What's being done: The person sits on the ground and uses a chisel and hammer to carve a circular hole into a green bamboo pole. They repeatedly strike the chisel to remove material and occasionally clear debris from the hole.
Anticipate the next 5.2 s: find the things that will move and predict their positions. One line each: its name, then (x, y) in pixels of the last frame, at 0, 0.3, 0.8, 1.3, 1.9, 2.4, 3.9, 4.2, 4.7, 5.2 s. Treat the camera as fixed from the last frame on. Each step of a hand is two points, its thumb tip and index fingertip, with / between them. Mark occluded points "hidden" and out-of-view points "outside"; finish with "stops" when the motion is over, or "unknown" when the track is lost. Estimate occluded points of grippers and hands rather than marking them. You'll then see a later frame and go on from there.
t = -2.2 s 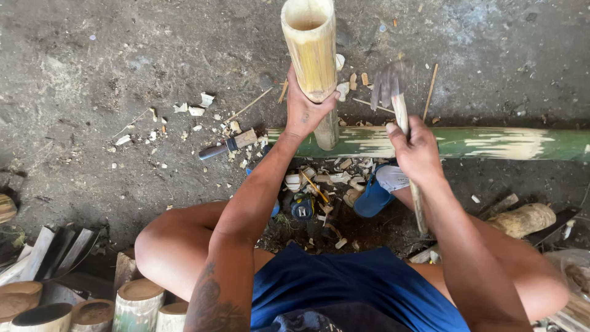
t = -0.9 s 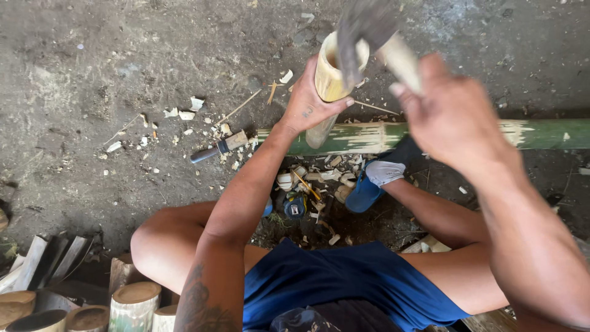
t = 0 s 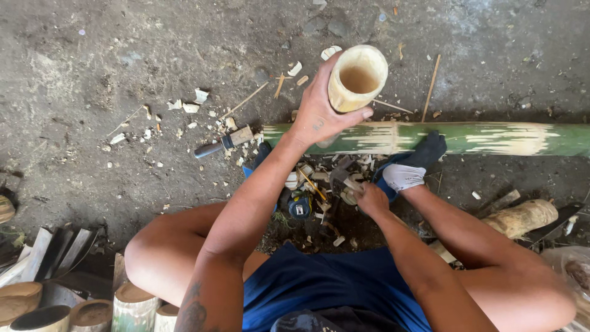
short peeled bamboo tube: (350, 90) (368, 91) (358, 102) (489, 70) (369, 114) outside outside stops
claw hammer with wooden handle: (355, 186) (270, 149) stops
left hand: (369, 113)/(344, 54) (366, 135)/(336, 56) (384, 129)/(364, 73) (501, 132)/(497, 49) (363, 132)/(361, 108) (363, 44)/(324, 16) outside outside outside outside
right hand: (354, 187)/(361, 185) (412, 90)/(381, 81) (377, 102)/(381, 84) (509, 98)/(480, 65) (367, 134)/(361, 125) (374, 76)/(370, 61) outside outside outside (391, 2)/outside

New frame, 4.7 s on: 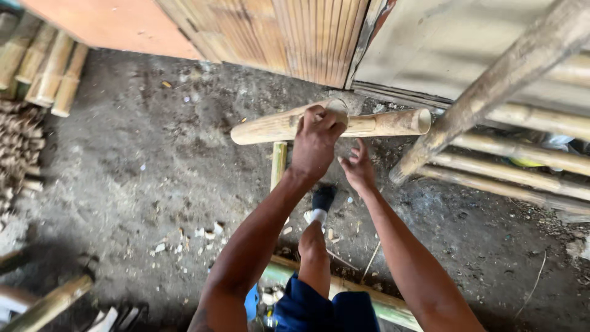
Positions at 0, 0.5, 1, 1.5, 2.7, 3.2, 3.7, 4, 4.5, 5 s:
long green bamboo pole with a hole: (369, 299) (369, 299) (369, 299) (277, 248) (290, 258) (293, 251) (279, 244) (257, 241) (263, 232) (270, 243)
bamboo frame with two rungs: (364, 125) (336, 199) (312, 199) (270, 189) (240, 204) (239, 205) (236, 202) (238, 194) (270, 202) (283, 207)
chisel with wooden handle: (211, 255) (211, 255) (211, 255) (211, 255) (192, 232) (191, 268) stops
left hand: (334, 127)/(343, 121) (292, 179)/(294, 170) (241, 201)/(241, 192) (268, 257)/(280, 242) (226, 226)/(230, 216) (261, 238)/(270, 228) (243, 238)/(251, 214) (179, 221)/(185, 202) (267, 244)/(281, 218) (273, 222)/(266, 196)
right hand: (339, 155)/(360, 134) (329, 190)/(330, 166) (312, 203)/(316, 183) (288, 192)/(291, 180) (250, 206)/(250, 190) (245, 207)/(241, 190) (247, 201)/(240, 184) (252, 192)/(248, 177) (278, 205)/(278, 192) (292, 212)/(299, 204)

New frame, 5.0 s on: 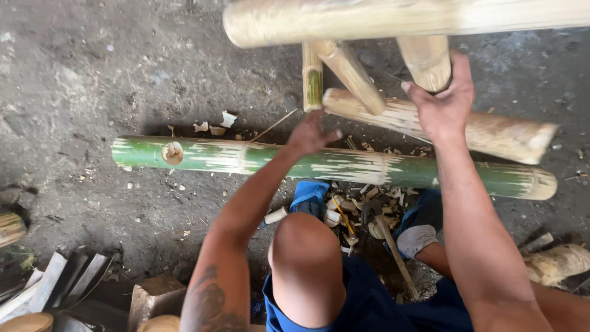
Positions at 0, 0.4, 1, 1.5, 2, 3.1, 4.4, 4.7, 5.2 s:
bamboo frame with two rungs: (410, 60) (439, 65) (424, 82) (457, 102) (464, 116) (460, 131) (448, 132) (439, 143) (412, 143)
yellow pencil: (343, 215) (343, 215) (343, 215) (343, 215) (343, 215) (341, 216) (362, 172) (336, 169) (331, 172)
left hand: (344, 138)/(325, 102) (388, 91)/(395, 33) (387, 83)/(397, 39) (399, 127)/(430, 67) (414, 91)/(362, 33) (370, 124)/(334, 70) (369, 133)/(335, 76) (361, 144)/(328, 85) (355, 155)/(331, 86)
right hand: (407, 85)/(435, 55) (450, 101)/(468, 81) (430, 105)/(420, 105) (481, 83)/(457, 78) (498, 88)/(465, 83) (347, 222)/(342, 211) (347, 174)/(360, 161) (328, 174)/(333, 150) (325, 169)/(330, 148)

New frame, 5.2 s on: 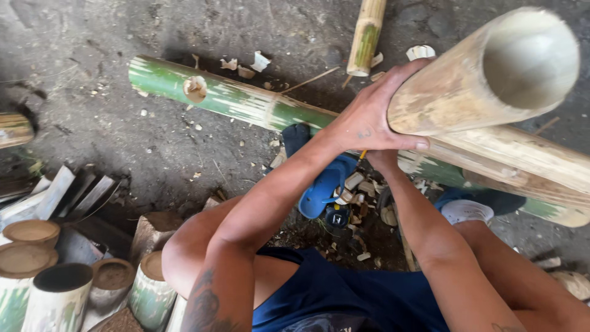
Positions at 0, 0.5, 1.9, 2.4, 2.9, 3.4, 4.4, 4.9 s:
bamboo frame with two rungs: (502, 152) (496, 165) (531, 179) (543, 187) (542, 189) (522, 186) (542, 192) (537, 184)
yellow pencil: (363, 154) (360, 157) (341, 176) (340, 167) (347, 166) (344, 168) (376, 172) hidden
left hand: (423, 148)/(424, 62) (423, 157)/(430, 75) (421, 155)/(416, 74) (417, 167)/(413, 83) (416, 169)/(413, 87) (413, 171)/(410, 91) (415, 175)/(412, 92) (414, 165)/(408, 80)
right hand: (357, 148)/(368, 128) (358, 147)/(365, 129) (334, 168)/(338, 154) (335, 161)/(338, 154) (339, 160)/(344, 155) (336, 162)/(337, 159) (369, 164)/(369, 165) (382, 152)/(383, 147)

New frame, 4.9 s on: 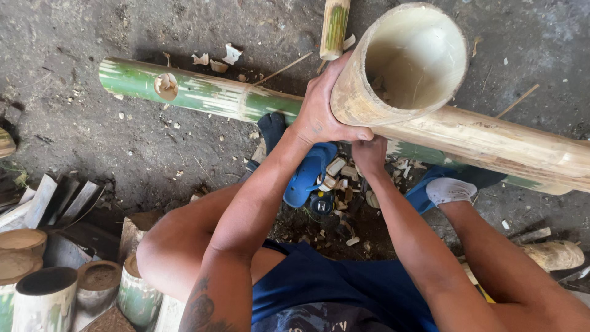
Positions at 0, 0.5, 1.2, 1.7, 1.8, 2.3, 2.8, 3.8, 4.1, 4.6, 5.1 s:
bamboo frame with two rungs: (489, 141) (462, 121) (439, 97) (487, 102) (491, 106) (516, 128) (480, 114) (398, 103) (389, 105) (397, 106) (406, 104)
yellow pencil: hidden hidden hidden hidden hidden (356, 156) (450, 157) (472, 161) (468, 163) (467, 164) (473, 158)
left hand: (371, 136)/(355, 49) (376, 117)/(356, 32) (391, 103)/(367, 12) (390, 92)/(369, 21) (387, 95)/(366, 26) (388, 114)/(378, 54) (406, 120)/(360, 55) (439, 147)/(441, 121) (429, 145)/(431, 122) (434, 154)/(435, 132) (451, 158)/(461, 130)
right hand: (356, 131)/(357, 126) (360, 110)/(362, 109) (345, 74)/(349, 70) (353, 101)/(356, 95) (352, 103)/(356, 96) (366, 129)/(366, 136) (474, 141)/(452, 139) (452, 165)/(476, 141) (453, 163)/(467, 145) (456, 163)/(467, 149) (458, 161)/(475, 139)

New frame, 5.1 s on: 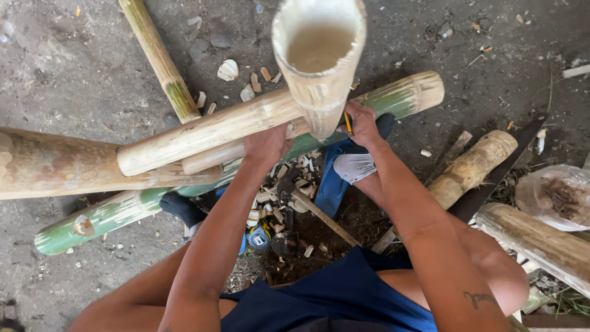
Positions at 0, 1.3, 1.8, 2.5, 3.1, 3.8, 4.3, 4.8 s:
bamboo frame with two rungs: (214, 134) (218, 133) (225, 137) (236, 145) (229, 137) (223, 126) (207, 101) (209, 89)
yellow pencil: (348, 123) (339, 134) (316, 161) (352, 144) (360, 131) hidden hidden (369, 103)
left hand: (289, 146)/(283, 121) (292, 145)/(281, 116) (294, 147)/(286, 123) (292, 142)/(287, 133) (294, 148)/(283, 127) (294, 145)/(285, 116) (289, 136)/(283, 112) (274, 114)/(284, 89)
right hand: (339, 132)/(336, 108) (331, 140)/(331, 114) (315, 170)/(314, 156) (345, 141)/(341, 141) (354, 128)/(348, 126) (313, 100)/(311, 96) (314, 100)/(307, 88) (371, 96)/(366, 104)

